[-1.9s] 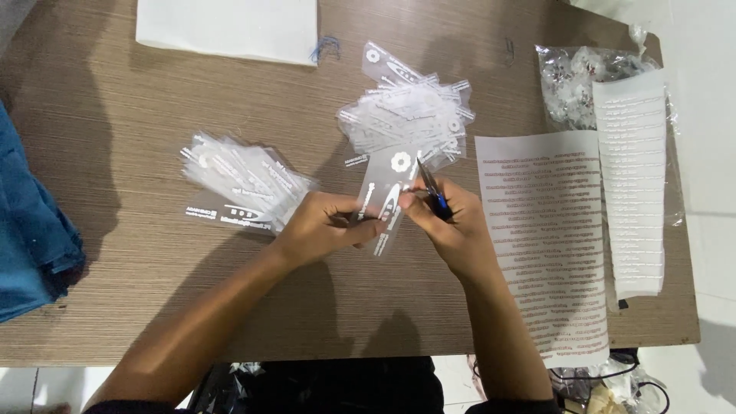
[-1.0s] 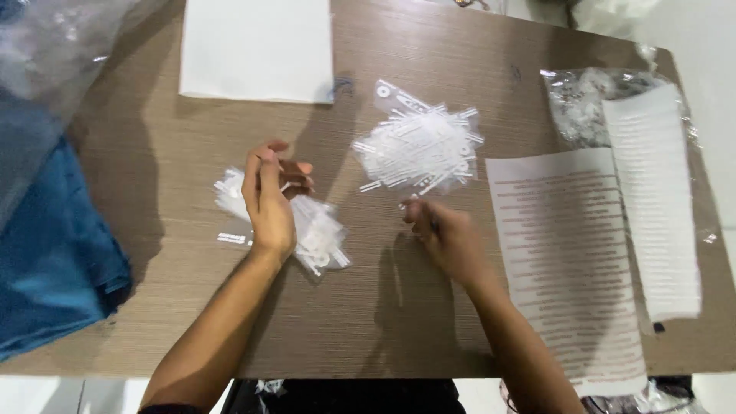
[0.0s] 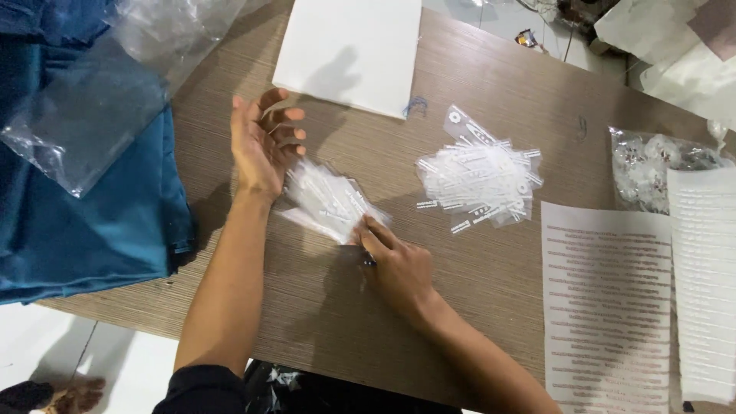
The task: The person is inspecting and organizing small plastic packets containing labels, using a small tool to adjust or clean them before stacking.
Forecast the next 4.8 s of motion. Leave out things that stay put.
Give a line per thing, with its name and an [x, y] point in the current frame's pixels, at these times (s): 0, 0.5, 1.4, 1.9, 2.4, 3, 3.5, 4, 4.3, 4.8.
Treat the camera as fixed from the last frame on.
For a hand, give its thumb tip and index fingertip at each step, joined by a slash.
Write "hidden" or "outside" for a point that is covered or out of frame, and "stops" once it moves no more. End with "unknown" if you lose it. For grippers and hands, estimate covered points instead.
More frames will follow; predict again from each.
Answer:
blue-handled thread snips: [368, 258] [461, 240] [505, 243] [482, 238] [466, 241] [460, 243] [457, 242] [453, 243] [453, 243] [467, 241]
clear label with white print: [325, 213] [456, 176] [463, 243] [471, 257] [470, 249] [469, 251] [465, 253] [466, 256] stops
left hand: [233, 97]/[283, 93] [341, 130]/[361, 133] [417, 200]/[468, 244] [456, 239]/[454, 245] [454, 240]/[456, 247] [453, 242]/[456, 247] [451, 242]/[455, 246] [452, 246]/[455, 250] [451, 247]/[455, 250] [449, 229]/[449, 232]
right hand: [361, 257]/[357, 229] [450, 234]/[459, 220] [473, 235]/[470, 224] [486, 232]/[468, 254] [472, 235]/[472, 269] [465, 239]/[465, 270] [463, 240]/[463, 270] [459, 241]/[458, 269] [459, 240]/[459, 270] [460, 246]/[459, 264]

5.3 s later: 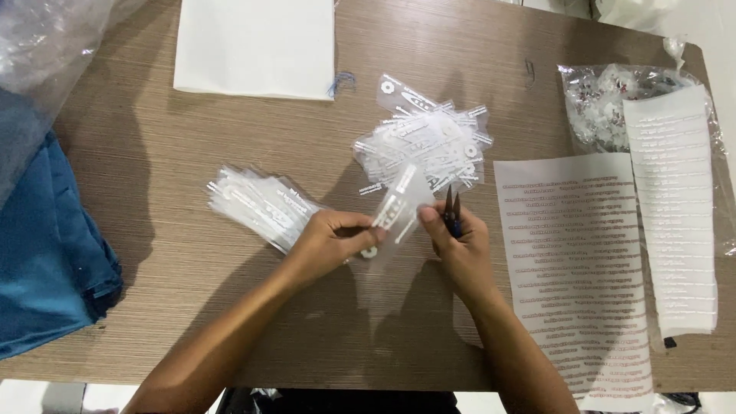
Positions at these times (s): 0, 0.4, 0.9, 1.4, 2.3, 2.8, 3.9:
blue-handled thread snips: [452, 216] [424, 229] [453, 213] [423, 239] [410, 221] [407, 227] [405, 230]
clear label with white print: [397, 212] [361, 189] [371, 196] [361, 278] [362, 252] [360, 255] [364, 261]
left hand: [387, 238]/[389, 230] [375, 205]/[371, 205] [366, 244]/[371, 214] [395, 269]/[400, 233] [380, 227]/[381, 223] [383, 235]/[384, 229] [389, 239]/[390, 236]
right hand: [418, 210]/[418, 221] [386, 239]/[390, 232] [427, 209]/[423, 212] [399, 247]/[399, 246] [415, 221]/[418, 254] [411, 226]/[424, 257] [413, 229]/[421, 256]

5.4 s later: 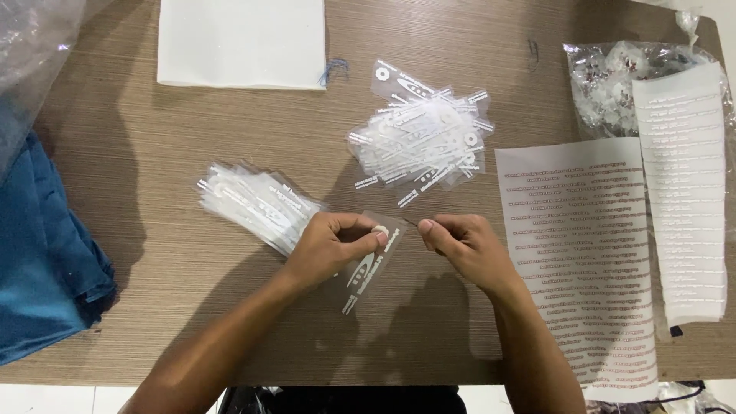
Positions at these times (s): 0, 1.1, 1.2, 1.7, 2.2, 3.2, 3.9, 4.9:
blue-handled thread snips: [415, 225] [402, 231] [403, 230] [400, 234] [400, 227] [411, 226] stops
right hand: [422, 220]/[432, 253] [409, 232]/[424, 258] [412, 228]/[424, 256] [406, 234]/[417, 257] [406, 233]/[422, 257] [418, 223]/[428, 255] stops

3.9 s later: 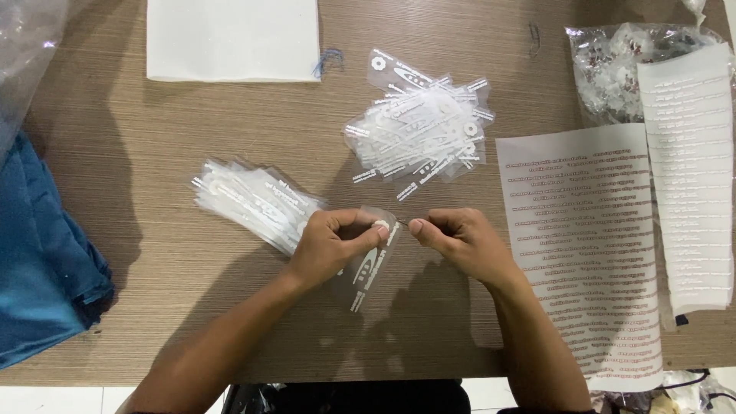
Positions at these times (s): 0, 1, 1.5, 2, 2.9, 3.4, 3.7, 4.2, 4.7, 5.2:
blue-handled thread snips: [408, 224] [409, 223] [408, 225] [405, 228] [401, 228] [416, 213] [401, 229] [398, 229] [397, 230] [419, 206]
clear label with white print: [367, 256] [368, 259] [368, 259] [369, 264] [370, 269] [370, 266] [371, 270] stops
left hand: [388, 232]/[391, 223] [390, 236]/[391, 227] [388, 238]/[390, 230] [391, 241]/[393, 232] [392, 246]/[396, 238] [395, 242]/[396, 237] [395, 249]/[397, 242] stops
right hand: [414, 225]/[429, 251] [415, 219]/[429, 251] [414, 223]/[430, 252] [412, 227]/[430, 254] [409, 228]/[426, 255] [420, 210]/[429, 242] [408, 227]/[420, 252] [405, 227]/[418, 252] [405, 229]/[420, 256] [417, 209]/[418, 234]

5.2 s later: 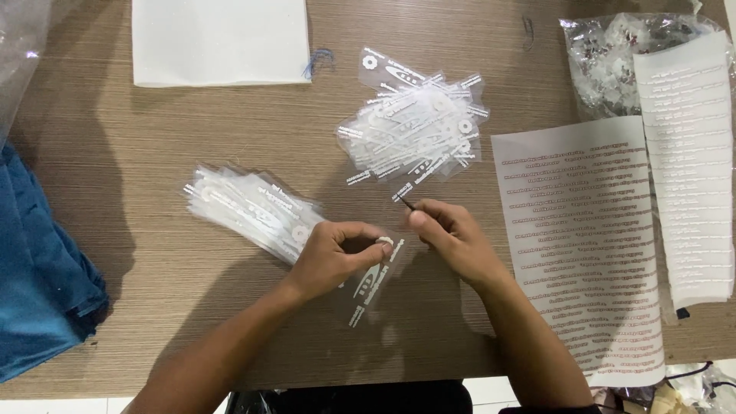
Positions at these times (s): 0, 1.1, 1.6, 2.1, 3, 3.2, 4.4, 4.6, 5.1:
blue-handled thread snips: [412, 207] [481, 176] [479, 174] [408, 232] [333, 234] [366, 233] [431, 228] stops
clear label with white print: [367, 274] [396, 156] [399, 147] stops
clear label with white print: hidden hidden hidden hidden [266, 211] [303, 212] [351, 263] [354, 260] [368, 255]
small bunch of clear printed labels: hidden hidden hidden hidden [262, 232] [291, 230] [350, 282] [352, 276] [366, 266]
left hand: [389, 251]/[393, 241] [294, 166]/[298, 168] [247, 160]/[258, 141] [127, 182]/[88, 121] [99, 147]/[187, 105] [110, 149]/[202, 109] [358, 242]/[366, 229] [362, 244]/[372, 225] [383, 292]/[387, 229]
right hand: [409, 210]/[412, 235] [452, 169]/[450, 174] [451, 168]/[452, 159] [374, 230]/[373, 215] [330, 244]/[308, 210] [362, 241]/[338, 206] [399, 238]/[397, 238] stops

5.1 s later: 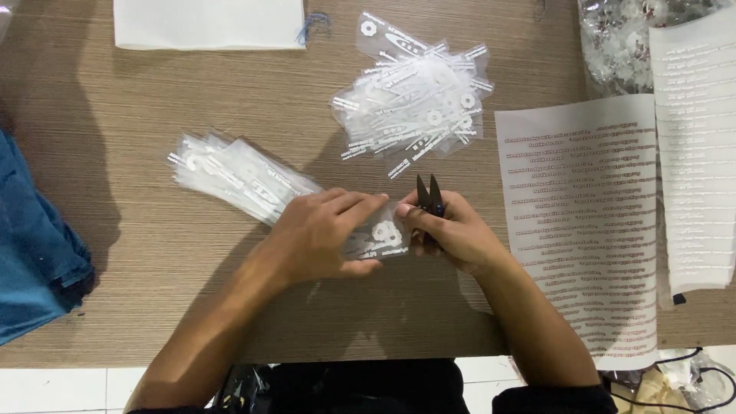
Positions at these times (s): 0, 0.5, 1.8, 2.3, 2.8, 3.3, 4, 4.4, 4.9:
blue-handled thread snips: [430, 202] [429, 203] [408, 236] [419, 220] [439, 208] [434, 218] [436, 210] [402, 204] [399, 205]
clear label with white print: [363, 229] [361, 226] [335, 202] [341, 189] [348, 238] [372, 251] [365, 251] [367, 234] [366, 237]
small bunch of clear printed labels: [361, 239] [361, 238] [323, 243] [323, 243] [323, 243] hidden hidden hidden hidden
left hand: [378, 267]/[384, 203] [371, 266]/[386, 198] [316, 150]/[312, 148] [304, 147]/[300, 146] [255, 139]/[302, 154] [389, 242]/[395, 215] [386, 225]/[389, 225] [373, 203]/[377, 204] [377, 201]/[380, 204]
right hand: [401, 210]/[397, 214] [399, 208]/[394, 215] [370, 247]/[360, 220] [386, 232]/[383, 224] [406, 210]/[396, 210] [391, 221]/[386, 203] [395, 211]/[394, 219] [407, 200]/[400, 229] [400, 202]/[404, 238]

